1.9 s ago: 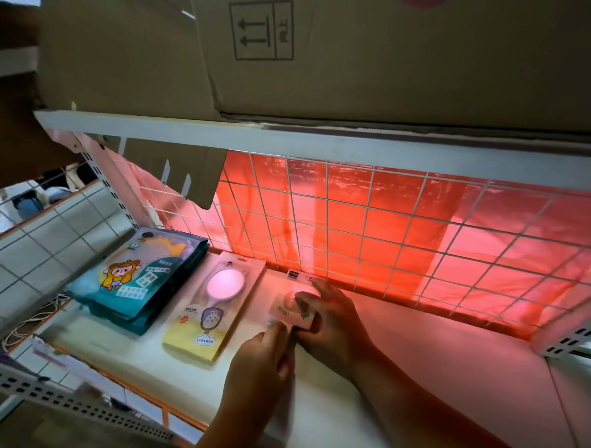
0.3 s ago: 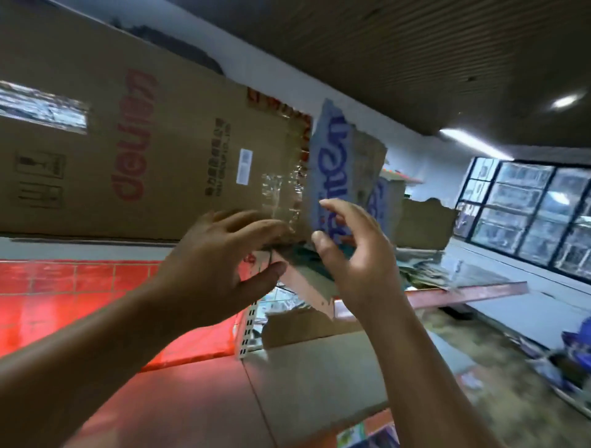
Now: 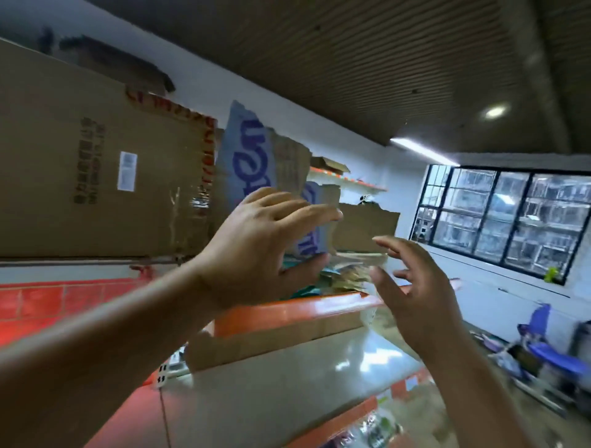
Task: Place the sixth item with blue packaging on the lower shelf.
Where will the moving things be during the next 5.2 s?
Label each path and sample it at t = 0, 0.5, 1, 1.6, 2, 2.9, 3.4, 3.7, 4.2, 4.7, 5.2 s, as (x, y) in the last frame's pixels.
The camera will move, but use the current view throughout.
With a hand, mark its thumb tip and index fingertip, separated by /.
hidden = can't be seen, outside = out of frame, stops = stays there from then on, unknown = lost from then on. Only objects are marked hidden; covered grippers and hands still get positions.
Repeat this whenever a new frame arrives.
teal pouch with cartoon girl: hidden (342, 267) (342, 267) (317, 258) (306, 254) (357, 214) (331, 208) (346, 221) (350, 219) (354, 217) (370, 252)
left hand: (324, 249)/(328, 214) (422, 236)/(417, 215) (388, 201)/(385, 194) (312, 229)/(308, 228) (311, 222)/(307, 217) (342, 237)/(343, 205) (312, 208)/(304, 199) (331, 215)/(333, 196) unknown
right hand: (374, 267)/(371, 239) (476, 275)/(472, 253) (404, 240)/(397, 225) (327, 277)/(301, 249) (316, 260)/(316, 261) (352, 208)/(346, 209) (355, 194)/(348, 195) (328, 227)/(328, 219) unknown

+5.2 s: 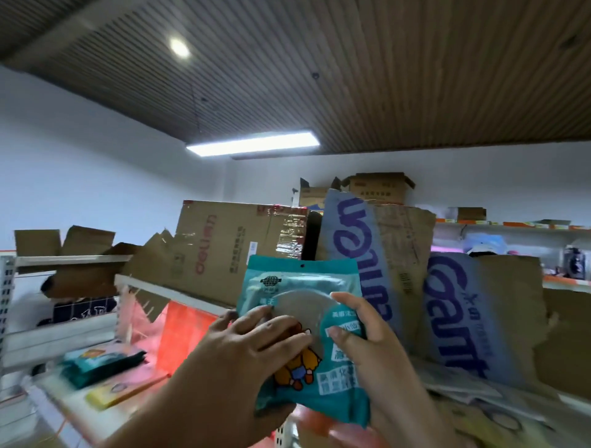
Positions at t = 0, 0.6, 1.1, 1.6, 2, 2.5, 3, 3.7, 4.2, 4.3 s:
teal pouch with cartoon girl: (303, 334) outside outside (58, 366) (46, 346) (40, 339) (72, 338) (93, 338) (86, 335) (85, 335)
left hand: (299, 416)/(315, 342) outside/(0, 346) outside (34, 367)/(39, 354) (34, 358)/(36, 339) (32, 365)/(51, 339) (66, 357)/(80, 338) (88, 355)/(101, 342) (79, 356)/(98, 345) (77, 354)/(98, 344)
right hand: (327, 321)/(330, 291) (6, 392)/outside outside (50, 384)/(47, 376) (56, 361)/(52, 356) (66, 361)/(62, 344) (77, 356)/(80, 342) (99, 356)/(107, 342) (99, 358)/(104, 346) (98, 360)/(103, 347)

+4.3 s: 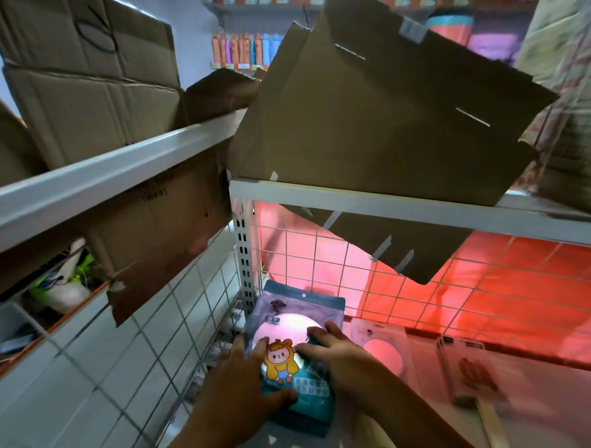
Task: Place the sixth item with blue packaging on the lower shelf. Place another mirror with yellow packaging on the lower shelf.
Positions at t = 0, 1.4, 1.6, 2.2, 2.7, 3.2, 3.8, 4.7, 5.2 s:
teal pouch with cartoon girl: (294, 356) (272, 348) (272, 344) (303, 409) hidden hidden hidden hidden hidden
right hand: (317, 370)/(295, 338) (312, 359)/(297, 360) (315, 364)/(307, 356) outside/(543, 385) unknown

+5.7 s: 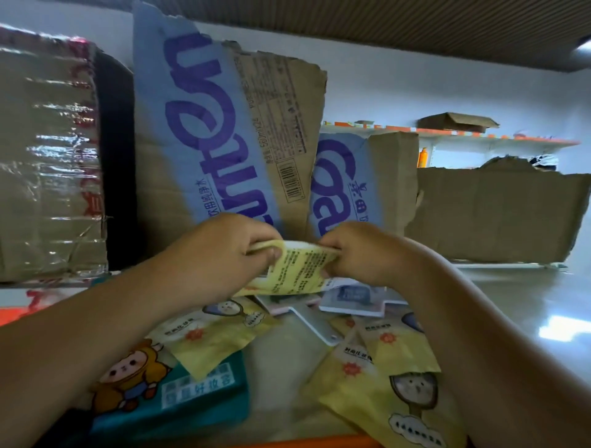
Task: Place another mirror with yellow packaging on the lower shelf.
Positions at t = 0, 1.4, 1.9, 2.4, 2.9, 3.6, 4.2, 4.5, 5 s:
mirror in yellow packet: (294, 268) (291, 213) (284, 215) (277, 214) (211, 206) hidden outside outside outside
left hand: (283, 247)/(288, 254) (252, 168)/(267, 182) (239, 146)/(267, 170) (253, 219)/(265, 176) (123, 346)/(186, 233) unknown
right hand: (317, 276)/(316, 272) (308, 195)/(302, 216) (324, 209)/(300, 209) (332, 214)/(314, 188) (292, 198)/(257, 161) unknown

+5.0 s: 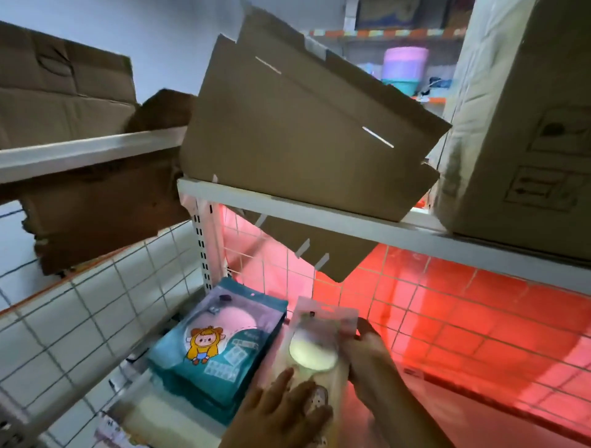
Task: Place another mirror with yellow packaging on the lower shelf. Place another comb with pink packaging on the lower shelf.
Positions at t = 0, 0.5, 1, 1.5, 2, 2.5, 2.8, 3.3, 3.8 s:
mirror in yellow packet: (312, 374) (303, 391) (306, 390) (308, 390) (306, 390) (304, 390) (308, 389) (308, 389) hidden
left hand: (316, 423)/(321, 402) (296, 424)/(299, 418) (287, 410)/(293, 385) (306, 436)/(308, 416) (305, 417)/(302, 410) outside/(317, 413) (323, 415)/(335, 375) (553, 437)/(574, 347) unknown
right hand: (336, 333)/(332, 321) (322, 367)/(337, 352) (325, 369)/(343, 365) (329, 365)/(346, 361) (330, 366)/(349, 360) (326, 361)/(344, 353) (337, 346)/(346, 333) (563, 369)/(575, 321) unknown

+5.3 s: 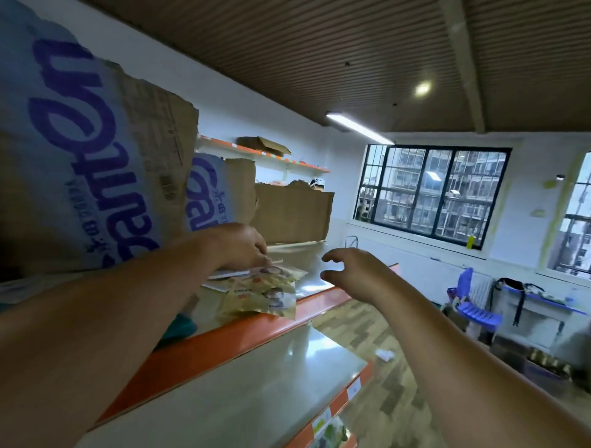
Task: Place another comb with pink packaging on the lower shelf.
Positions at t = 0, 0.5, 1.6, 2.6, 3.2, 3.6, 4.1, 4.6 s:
comb in pale pink packaging with blue label: (235, 272) (222, 267) (246, 221) (248, 208) (255, 195) (261, 181) (195, 152) hidden
left hand: (273, 260)/(267, 256) (249, 253)/(238, 253) (247, 222)/(254, 222) (250, 219)/(243, 188) (257, 210)/(263, 182) (252, 212)/(256, 199) (175, 209)/(186, 189) unknown
right hand: (321, 270)/(321, 255) (275, 253)/(271, 242) (268, 207)/(269, 201) (263, 222)/(263, 188) (262, 215)/(266, 183) (267, 205)/(274, 176) (200, 191)/(212, 141) unknown

